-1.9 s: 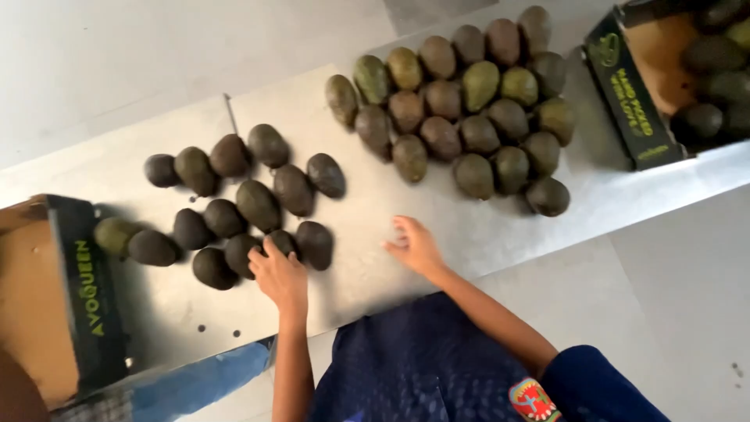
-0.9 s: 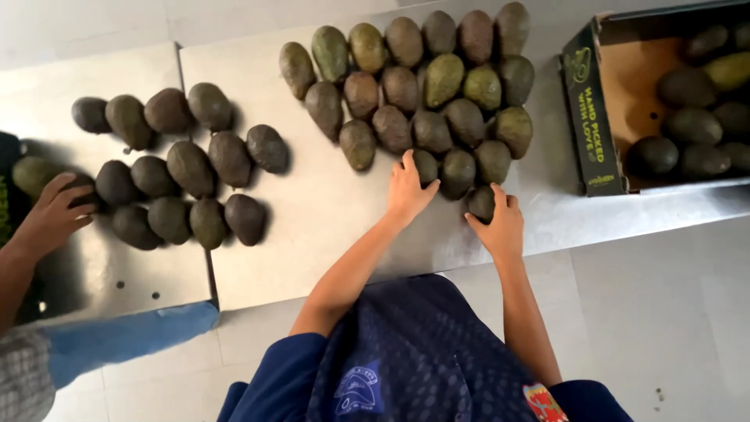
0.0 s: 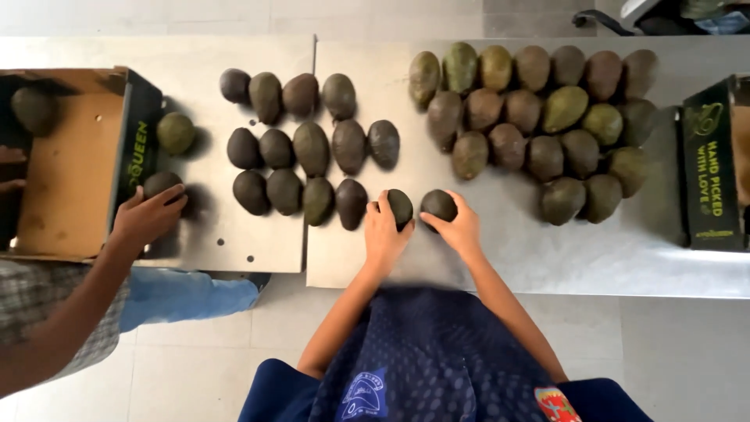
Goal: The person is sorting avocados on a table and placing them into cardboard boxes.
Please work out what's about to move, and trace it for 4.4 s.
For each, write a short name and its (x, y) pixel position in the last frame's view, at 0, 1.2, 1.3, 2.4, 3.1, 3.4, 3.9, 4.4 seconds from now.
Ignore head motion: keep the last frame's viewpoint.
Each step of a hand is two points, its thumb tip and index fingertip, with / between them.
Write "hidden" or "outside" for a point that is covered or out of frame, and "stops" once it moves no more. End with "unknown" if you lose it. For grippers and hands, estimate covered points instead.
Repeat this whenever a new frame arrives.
small round dark avocado: (438, 207) (381, 182) stops
dark green avocado: (397, 209) (384, 224) (383, 221) (376, 229) stops
olive green avocado: (470, 155) (470, 155) (470, 155) (470, 153) (337, 243) stops
dark green avocado: (561, 200) (561, 200) (561, 200) (560, 192) (403, 109) (367, 87) (363, 90) (367, 96)
left hand: (412, 222)/(384, 191) (408, 239)/(384, 208) (424, 234)/(406, 204) (482, 167)/(463, 135) (355, 249)/(320, 226) (344, 247)/(312, 223) (346, 245)/(316, 219) (352, 247)/(314, 223)
right hand: (422, 214)/(443, 193) (446, 211)/(466, 187) (483, 212)/(505, 194) (544, 200)/(585, 180) (388, 124)/(412, 90) (355, 98)/(377, 73) (352, 102)/(375, 76) (403, 132)/(419, 101)

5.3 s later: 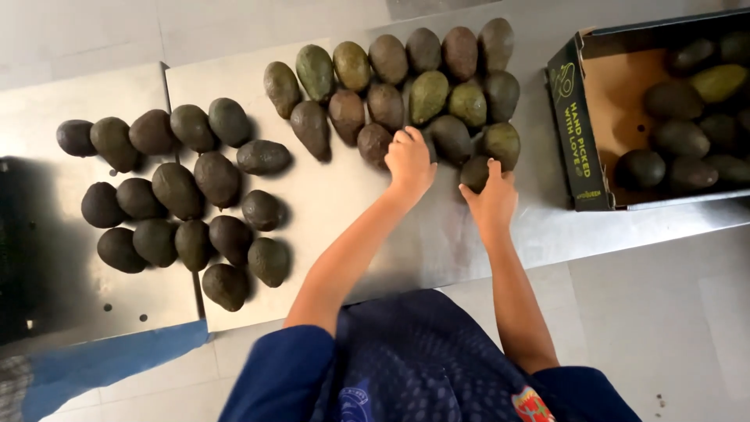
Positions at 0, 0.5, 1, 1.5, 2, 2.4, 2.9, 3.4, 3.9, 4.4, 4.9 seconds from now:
dark brownish avocado: (420, 145) (411, 141) (419, 163) (278, 264) (208, 284) (174, 235) (190, 197) (193, 200) stops
dark olive avocado: (476, 173) (478, 172) (474, 173) (399, 213) (293, 234) stops
pear-shaped brownish avocado: (311, 128) (311, 128) (311, 128) (311, 128) (311, 128) (311, 128) (311, 128) (311, 128) (311, 128) (307, 123) (145, 116)
left hand: (435, 161)/(409, 122) (441, 161)/(407, 128) (428, 190)/(422, 150) (291, 276)/(255, 250) (220, 292)/(183, 271) (194, 243)/(148, 220) (210, 211)/(178, 179) (220, 217)/(168, 179) (334, 152)/(312, 110) (323, 137)/(297, 99) (177, 126)/(115, 91)
right hand: (462, 185)/(491, 159) (461, 186)/(491, 159) (457, 187)/(488, 161) (385, 216)/(418, 203) (282, 245)/(310, 218) (286, 247)/(321, 219) (312, 248)/(342, 225) (348, 243)/(374, 223) (402, 238)/(424, 219) (416, 239)/(432, 220) (412, 233)/(428, 218)

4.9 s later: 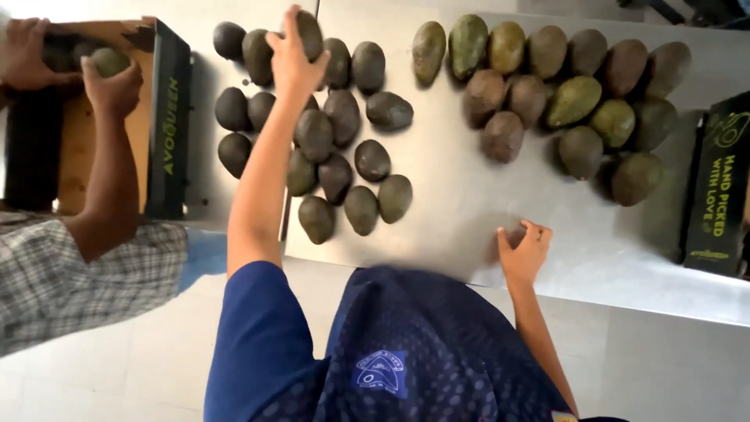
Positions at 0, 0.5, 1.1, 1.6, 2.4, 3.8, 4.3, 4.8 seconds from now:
pear-shaped brownish avocado: (305, 36) (308, 49) (307, 60) (302, 70) stops
brown avocado: (503, 136) (503, 136) (503, 136) (503, 136) (496, 134) (261, 70) (260, 78) (260, 78)
left hand: (326, 56)/(292, 4) (326, 67)/(300, 23) (325, 75)/(290, 37) (465, 131)/(449, 116) (517, 136)/(480, 126) (283, 81)/(241, 66) (317, 95)/(298, 52) (591, 164)/(547, 140)
right hand: (500, 231)/(522, 222) (500, 230)/(521, 225) (504, 231)/(524, 226) (523, 275)/(535, 249) (520, 281)/(526, 255) (517, 268)/(530, 255) (517, 268)/(530, 253) (582, 230)/(609, 217)

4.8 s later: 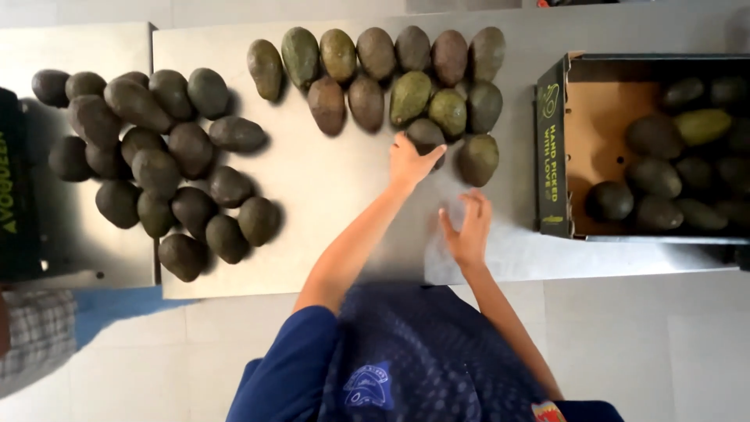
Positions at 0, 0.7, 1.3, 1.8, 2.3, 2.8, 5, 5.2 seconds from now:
dark avocado: (424, 138) (366, 208) (192, 247) (85, 259) (121, 249) (137, 261) stops
olive green avocado: (477, 158) (474, 153) (292, 182) (254, 169) (255, 173) (264, 183) stops
left hand: (444, 149)/(403, 132) (385, 216)/(348, 194) (229, 248)/(183, 232) (128, 258)/(74, 249) (154, 247)/(109, 243) (152, 259)/(102, 255) (462, 131)/(416, 122) (463, 129)/(417, 120)
right hand: (439, 214)/(458, 197) (456, 157)/(490, 142) (279, 194)/(302, 169) (246, 176)/(274, 150) (254, 187)/(283, 159) (336, 194)/(354, 172) unknown

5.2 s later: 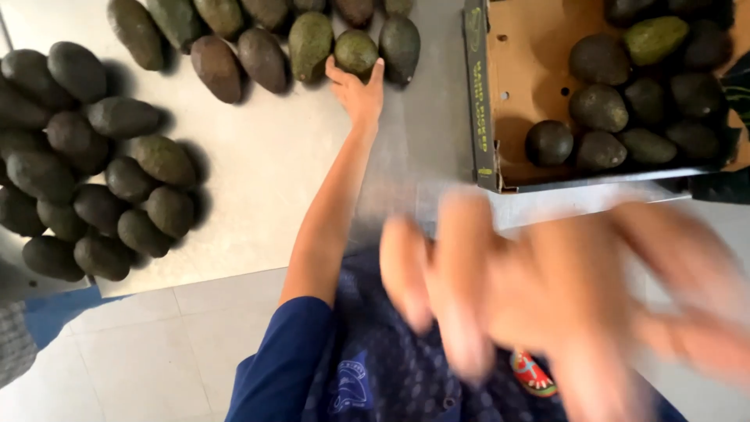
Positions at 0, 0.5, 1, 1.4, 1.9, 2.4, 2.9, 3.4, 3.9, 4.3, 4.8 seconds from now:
bright green avocado: (355, 54) (355, 49) (345, 81) (279, 172) (128, 237) (16, 246) outside outside outside stops
dark gray-green avocado: (400, 49) (400, 49) (393, 38) (380, 62) (111, 143) (79, 137) (90, 136) stops
reddish-brown avocado: (217, 69) (217, 69) (217, 69) (217, 69) (217, 69) (217, 69) (217, 69) (217, 69) (217, 69) (220, 46) (193, 108)
left hand: (382, 61)/(328, 56) (384, 54)/(327, 53) (368, 87)/(321, 80) (298, 182)/(260, 166) (144, 247)/(115, 228) (37, 256)/outside outside (10, 166)/outside (201, 111)/(143, 65) (248, 72)/(202, 19) (219, 118)/(159, 86)
right hand: outside/(646, 194) (402, 148)/(400, 116) (382, 55)/(398, 8) (358, 80)/(381, 32) (113, 170)/(79, 117) (92, 166)/(34, 120) (91, 191)/(77, 138) (220, 182)/(243, 152) (319, 190)/(335, 165) (343, 198)/(353, 171) (334, 186)/(339, 158)

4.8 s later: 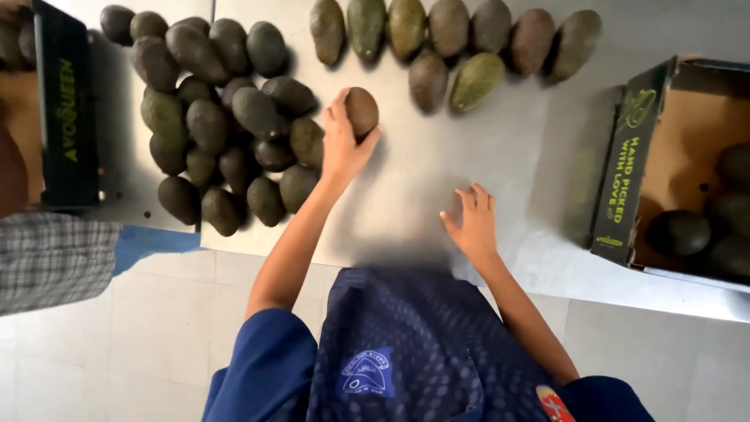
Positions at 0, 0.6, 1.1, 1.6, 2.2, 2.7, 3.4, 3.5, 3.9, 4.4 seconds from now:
reddish-brown avocado: (360, 113) (121, 105) (117, 63) (137, 82) (140, 86) (133, 87) stops
brown avocado: (428, 81) (428, 81) (428, 81) (428, 81) (428, 81) (428, 81) (431, 71) (421, 78) (311, 158) (106, 170)
left hand: (377, 127)/(343, 87) (156, 111)/(87, 82) (146, 75)/(85, 39) (152, 81)/(119, 53) (142, 74)/(126, 57) (230, 50)/(217, 34) (445, 78)/(411, 50) (436, 89)/(403, 59) (329, 159)/(298, 137) (145, 162)/(99, 161)
right hand: (443, 214)/(458, 191) (430, 196)/(450, 183) (431, 188)/(455, 178) (434, 194)/(458, 185) (430, 195)/(454, 186) (433, 199)/(456, 185) (441, 219)/(456, 193) stops

